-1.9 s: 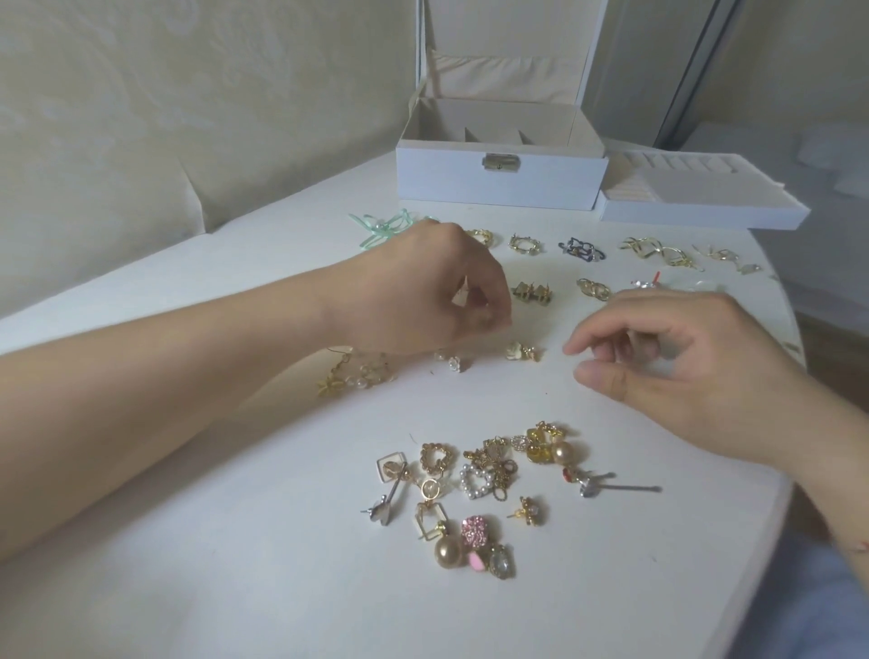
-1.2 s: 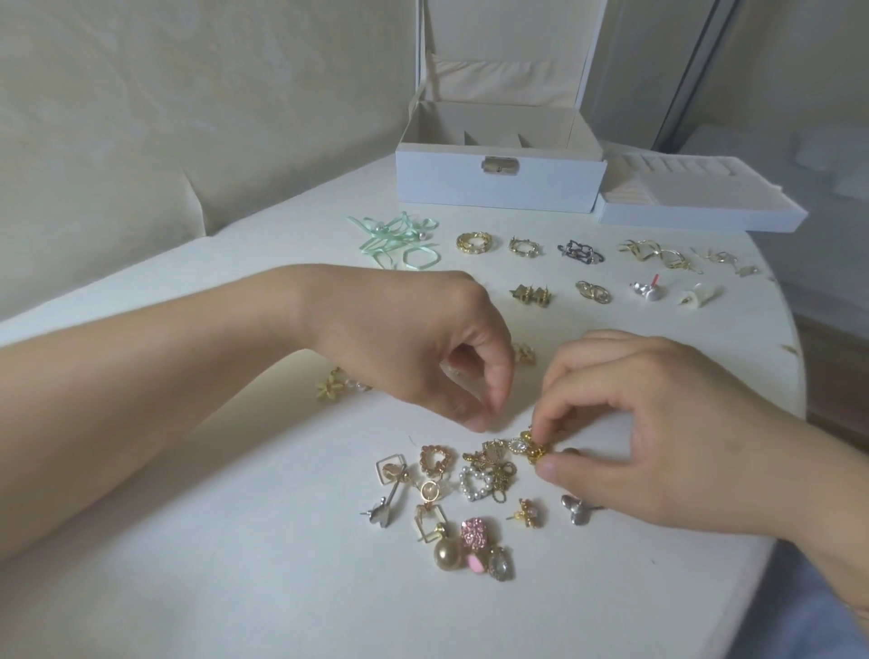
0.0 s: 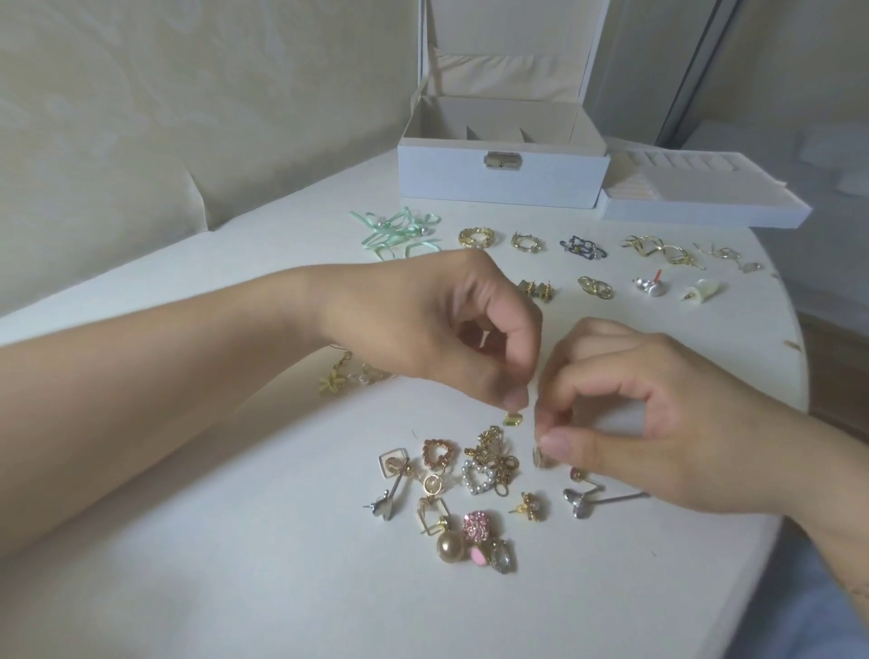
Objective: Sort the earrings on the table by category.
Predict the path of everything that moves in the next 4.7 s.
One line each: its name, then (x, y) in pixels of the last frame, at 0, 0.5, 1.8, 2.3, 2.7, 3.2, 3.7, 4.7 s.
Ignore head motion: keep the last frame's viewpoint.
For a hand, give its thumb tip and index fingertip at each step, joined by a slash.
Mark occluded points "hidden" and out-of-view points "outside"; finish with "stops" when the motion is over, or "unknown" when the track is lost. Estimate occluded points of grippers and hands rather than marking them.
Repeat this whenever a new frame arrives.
pink and gold earring: (513, 416) hidden (558, 337) hidden hidden hidden hidden (568, 344)
pink and gold earring: (477, 533) (477, 533) (567, 341) hidden hidden hidden hidden (583, 340)
small gold stud earring: hidden hidden (542, 443) (542, 443) (542, 443) (539, 440) (570, 337) (532, 326)

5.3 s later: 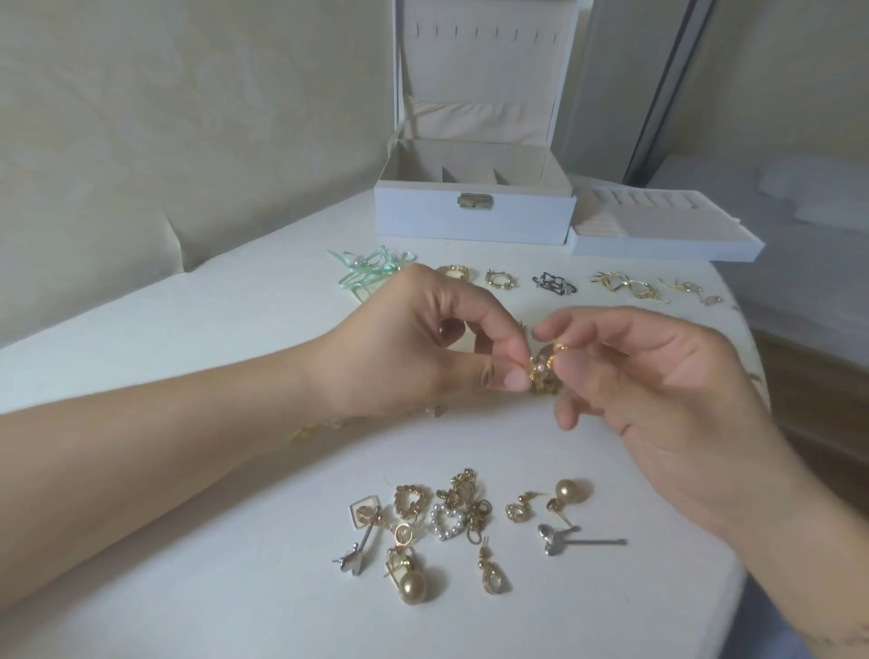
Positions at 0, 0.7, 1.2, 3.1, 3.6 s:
small gold stud earring: (539, 367) (617, 353) (598, 372) hidden hidden
small gold stud earring: (555, 351) (622, 352) (610, 368) hidden hidden
champagne pearl earring: (568, 492) (568, 492) (568, 492) (601, 412) (557, 378)
champagne pearl earring: (411, 583) (411, 583) (411, 583) (513, 468) hidden
left hand: (523, 385)/(524, 368) (504, 366)/(510, 335) (487, 344)/(497, 334) (526, 463)/(539, 442) (544, 368)/(542, 366)
right hand: (564, 379)/(564, 370) (610, 368)/(618, 361) (599, 389)/(587, 373) (632, 428)/(601, 399) (556, 384)/(561, 356)

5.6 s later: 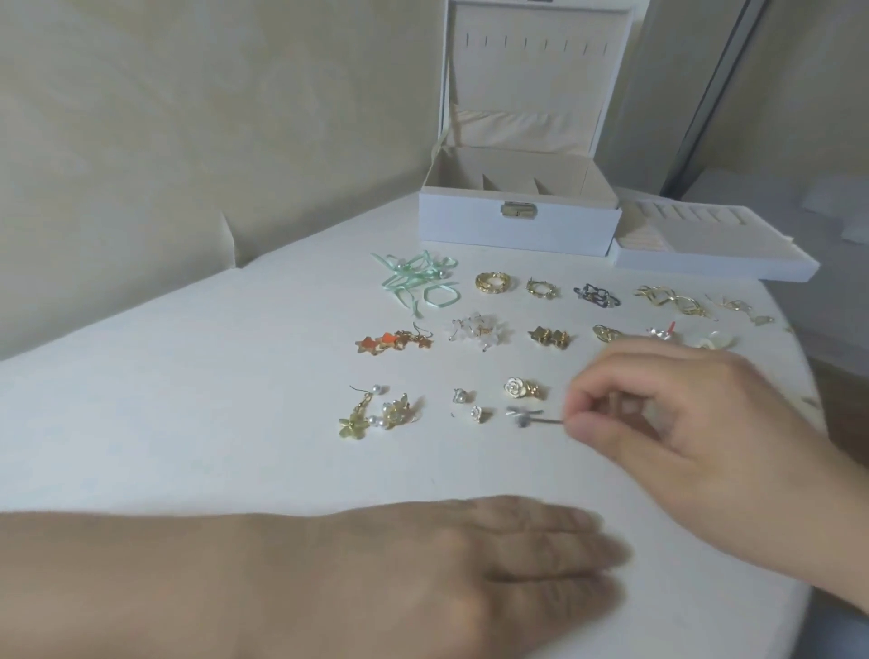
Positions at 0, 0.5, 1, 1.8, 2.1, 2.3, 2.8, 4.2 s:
silver bar earring: hidden hidden hidden (412, 455) (391, 477) (404, 477) stops
gold-backed pearl heart earring: (476, 624) (476, 624) (476, 624) (476, 624) (476, 624) (476, 624) (475, 627) (493, 417)
pearl heart earring: (508, 652) (508, 652) (508, 652) (508, 652) (508, 652) (508, 652) hidden (506, 609)

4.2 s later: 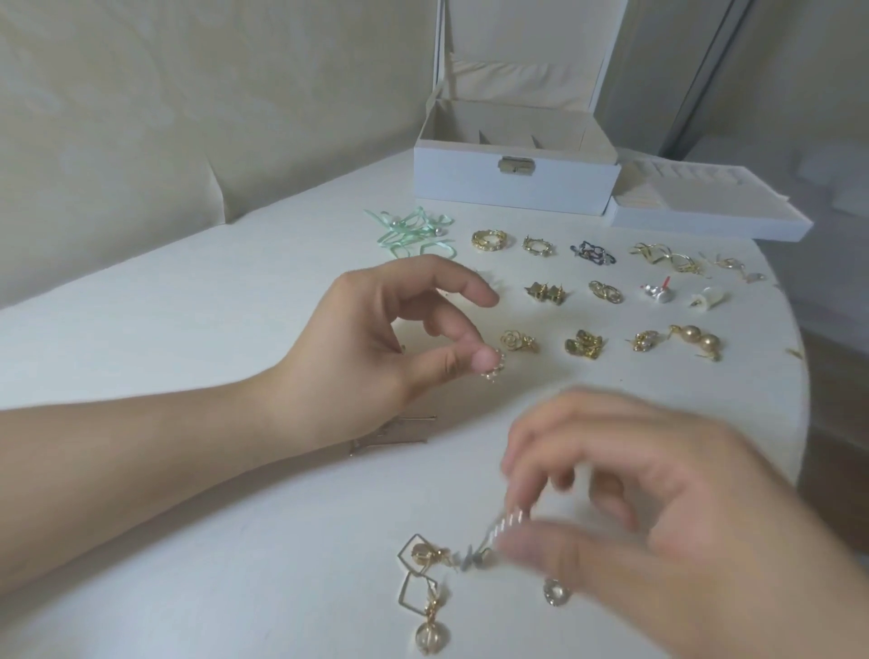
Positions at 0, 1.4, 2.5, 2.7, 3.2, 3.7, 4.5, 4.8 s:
gold-backed pearl heart earring: (492, 364) (499, 361) (490, 335) (496, 343) (498, 353) (497, 360) (513, 381) (516, 395)
pearl heart earring: (505, 530) (498, 391) (475, 368) (479, 380) (480, 388) (484, 393) (489, 419) (491, 432)
gold wire dangle earring: hidden (520, 378) (532, 365) (533, 375) (543, 380) (540, 380) (544, 383) (554, 399)
left hand: (506, 350)/(494, 300) (500, 369)/(510, 363) (487, 339)/(492, 343) (503, 344)/(493, 348) (493, 356)/(497, 352) (494, 363)/(500, 354) (509, 384)/(514, 375) (507, 396)/(511, 392)
right hand: (490, 575)/(500, 531) (515, 426)/(514, 368) (561, 395)/(540, 385) (569, 394)/(535, 393) (561, 407)/(517, 409) (580, 400)/(600, 455) (615, 341)/(575, 395) (609, 348)/(581, 380)

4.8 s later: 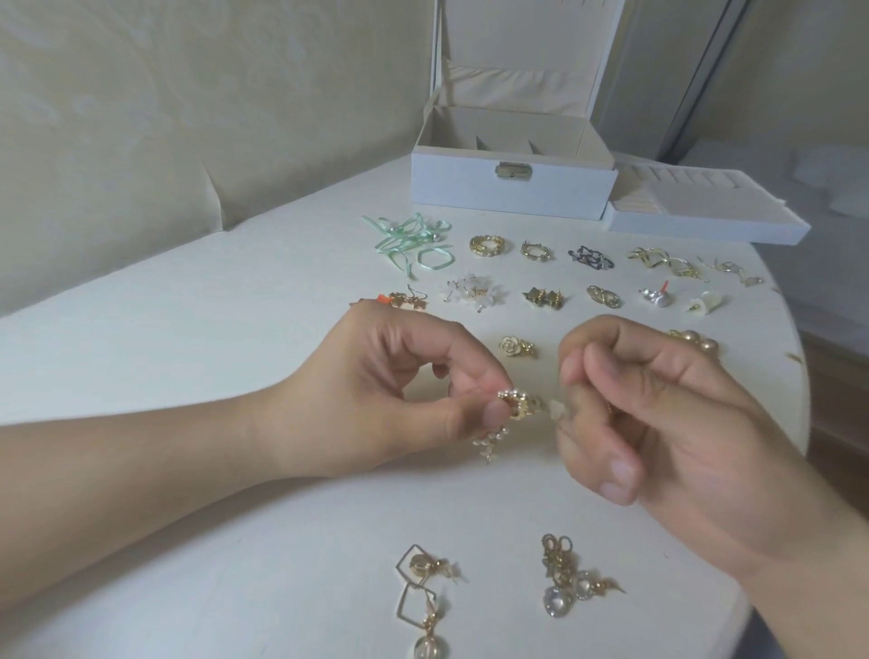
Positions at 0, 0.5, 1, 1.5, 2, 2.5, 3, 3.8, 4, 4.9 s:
gold-backed pearl heart earring: (515, 402) (504, 387) (507, 395) (504, 378) (505, 379) (511, 397) (517, 424) (477, 399) (475, 407) (466, 423)
pearl heart earring: (489, 440) (483, 425) (487, 430) (484, 417) (484, 419) (488, 449) (475, 658) stops
gold wire dangle earring: (553, 408) (540, 404) (548, 403) (544, 406) (567, 415) (570, 380) (547, 401) (528, 395) (531, 397) (528, 436)
left hand: (505, 404)/(509, 400) (507, 389)/(513, 374) (514, 397)/(512, 388) (498, 386)/(508, 377) (498, 389)/(509, 382) (515, 430)/(524, 402) (509, 410)/(523, 392) (521, 423)/(512, 412) (519, 433)/(518, 423) (509, 419)/(485, 420)
right hand: (607, 356)/(580, 388) (538, 409)/(530, 387) (569, 375)/(557, 391) (567, 368)/(559, 394) (536, 441)/(523, 402) (568, 405)/(546, 390) (536, 403)/(523, 392) (557, 406)/(527, 396) (553, 411)/(546, 407) (531, 433)/(522, 446)

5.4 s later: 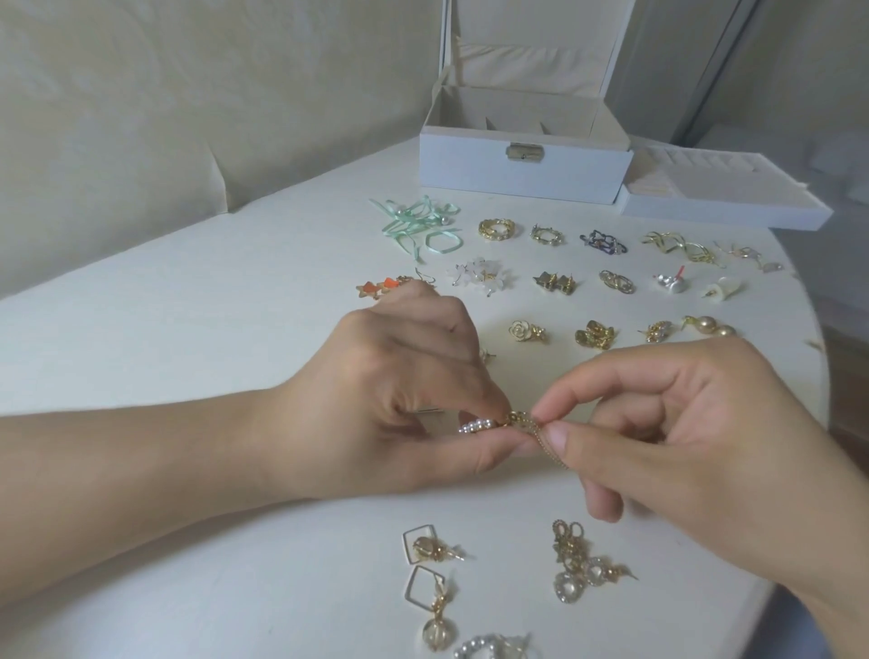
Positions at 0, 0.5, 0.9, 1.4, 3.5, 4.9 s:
gold-backed pearl heart earring: (479, 425) (478, 437) (490, 434) (515, 431) hidden (486, 429)
pearl heart earring: (481, 647) (481, 647) (481, 647) (481, 647) (481, 647) (492, 446)
gold wire dangle earring: (538, 435) (524, 444) (557, 437) (572, 423) (621, 397) (621, 397)
left hand: (526, 419)/(500, 419) (525, 414)/(487, 415) (529, 431)/(496, 417) (495, 426)/(519, 433) unknown
right hand: (517, 437)/(524, 421) (528, 473)/(510, 430) (532, 447)/(527, 412) (539, 428)/(543, 418) unknown

